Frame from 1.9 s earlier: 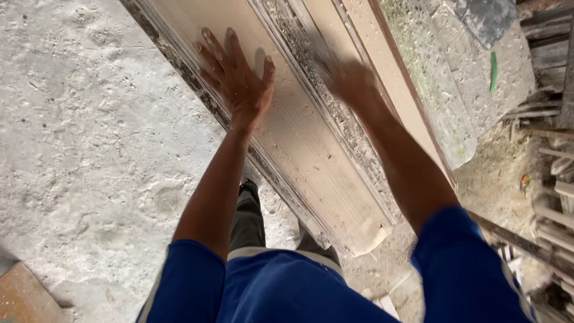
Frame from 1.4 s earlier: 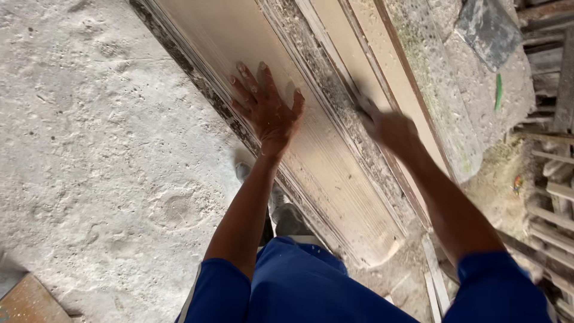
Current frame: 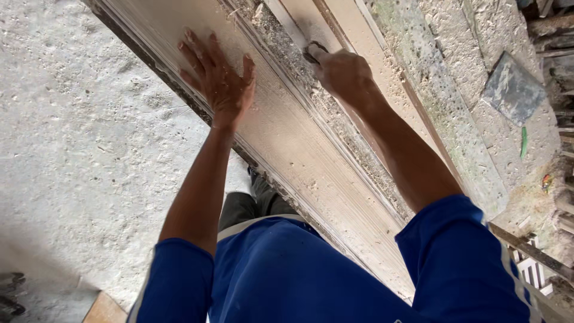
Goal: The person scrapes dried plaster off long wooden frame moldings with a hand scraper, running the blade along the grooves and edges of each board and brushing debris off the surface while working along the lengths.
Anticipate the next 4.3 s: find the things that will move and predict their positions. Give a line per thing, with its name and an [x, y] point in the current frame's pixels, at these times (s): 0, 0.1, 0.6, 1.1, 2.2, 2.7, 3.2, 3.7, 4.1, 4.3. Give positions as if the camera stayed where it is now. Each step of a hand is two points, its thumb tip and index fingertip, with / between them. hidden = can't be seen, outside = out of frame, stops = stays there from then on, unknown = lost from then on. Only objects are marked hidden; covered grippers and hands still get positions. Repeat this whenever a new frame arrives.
small dark metal hand scraper: [315, 53] [333, 85] [281, 13] [297, 28] [297, 34] outside outside outside outside outside
left hand: [248, 56]/[206, 33] [250, 57]/[209, 33] [259, 67]/[219, 43] outside outside outside outside outside outside outside
right hand: [317, 67]/[319, 51] [335, 99]/[332, 77] [285, 25]/[283, 11] [294, 38]/[294, 17] [289, 50]/[289, 25] [270, 10]/outside outside outside outside outside

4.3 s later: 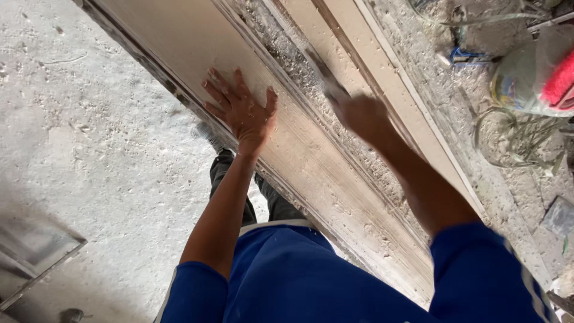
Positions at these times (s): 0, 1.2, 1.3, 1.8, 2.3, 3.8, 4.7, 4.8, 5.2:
small dark metal hand scraper: [335, 92] [326, 76] [297, 33] [323, 60] [303, 26] outside outside outside outside
left hand: [270, 91]/[234, 71] [203, 12]/outside [203, 14]/outside [211, 15]/outside [213, 19]/outside outside outside outside outside
right hand: [329, 103]/[328, 84] [320, 88]/[320, 67] [292, 39]/[296, 33] [312, 71]/[314, 45] [292, 40]/[294, 14] [259, 16]/outside outside outside outside

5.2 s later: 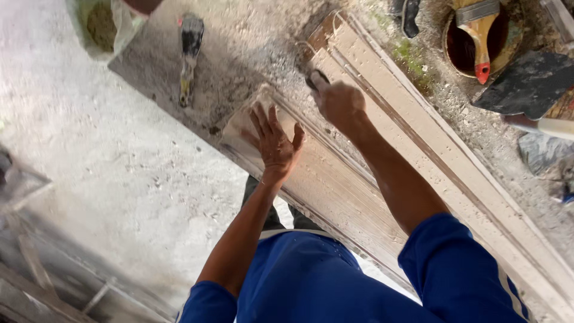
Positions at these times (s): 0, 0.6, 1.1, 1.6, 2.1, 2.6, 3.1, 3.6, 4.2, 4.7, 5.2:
small dark metal hand scraper: [317, 81] [348, 128] [327, 115] [370, 170] [367, 168] [376, 182] [409, 307] outside outside outside outside
left hand: [299, 122]/[270, 103] [324, 52]/[319, 54] [327, 59]/[315, 63] [322, 63]/[313, 71] [313, 65]/[300, 74] [283, 59]/[271, 64] [349, 203]/[352, 193] [436, 278]/[438, 258] [449, 273]/[435, 250] [523, 308]/[517, 288] [542, 303]/[515, 280]
right hand: [316, 97]/[318, 73] [336, 134]/[339, 109] [315, 125]/[317, 99] [364, 176]/[363, 153] [370, 175]/[365, 155] [379, 198]/[379, 179] [404, 303]/[424, 302] outside outside outside outside

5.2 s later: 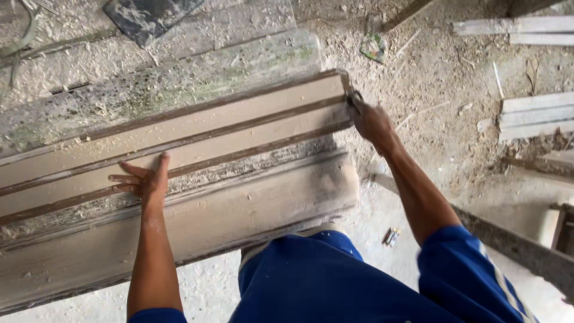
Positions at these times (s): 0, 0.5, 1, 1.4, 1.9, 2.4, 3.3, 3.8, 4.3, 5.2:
small dark metal hand scraper: [356, 101] [337, 67] [242, 102] [180, 121] [100, 130] [53, 143] [114, 109] [131, 103] [80, 120] [59, 126]
left hand: [164, 152]/[121, 165] [170, 161]/[123, 162] [178, 147]/[136, 153] [198, 137]/[141, 139] [38, 218]/[18, 221] [21, 223]/[6, 242] [33, 225]/[9, 242] [32, 226]/[10, 244] [37, 220]/[0, 230] outside
right hand: [353, 103]/[351, 95] [342, 73]/[325, 70] [251, 109]/[240, 99] [191, 127]/[180, 115] [108, 129]/[90, 126] [60, 149]/[58, 136] [112, 116]/[106, 105] [126, 111]/[123, 99] [78, 130]/[69, 115] [58, 133]/[61, 122]

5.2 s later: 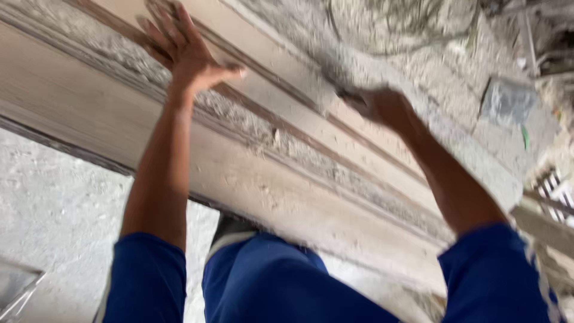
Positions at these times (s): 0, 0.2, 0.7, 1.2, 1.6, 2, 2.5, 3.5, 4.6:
small dark metal hand scraper: [351, 97] [376, 120] [358, 98] [338, 93] [238, 11] [299, 63] [285, 56] [254, 21] outside
left hand: [245, 68]/[177, 6] [243, 72]/[179, 15] [244, 75]/[182, 21] [250, 72]/[178, 8] [263, 83]/[201, 32] outside [157, 13]/outside [163, 13]/outside [164, 16]/outside
right hand: [351, 105]/[348, 92] [367, 123]/[366, 107] [349, 106]/[350, 85] [330, 97]/[329, 76] [234, 18]/outside [293, 75]/[292, 51] [284, 69]/[289, 48] [242, 27]/[244, 2] outside

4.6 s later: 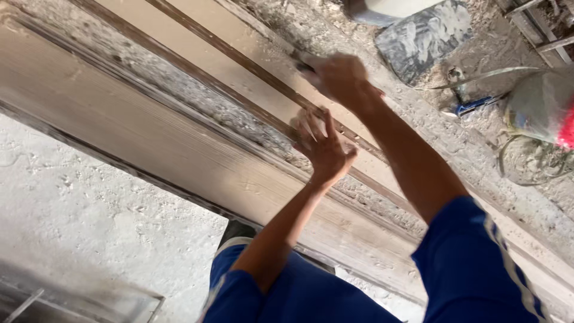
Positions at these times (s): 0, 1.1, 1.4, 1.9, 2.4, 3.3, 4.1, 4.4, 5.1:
small dark metal hand scraper: [306, 65] [293, 54] [319, 74] [243, 15] [227, 2] [255, 24] outside outside outside
left hand: [360, 144]/[318, 109] [255, 81]/[194, 27] [242, 86]/[193, 25] [275, 78]/[220, 40] outside outside outside outside outside
right hand: [306, 76]/[310, 63] [289, 60]/[296, 55] [314, 81]/[313, 61] [240, 28]/[245, 11] [227, 10]/outside [242, 33]/[245, 11] outside outside outside

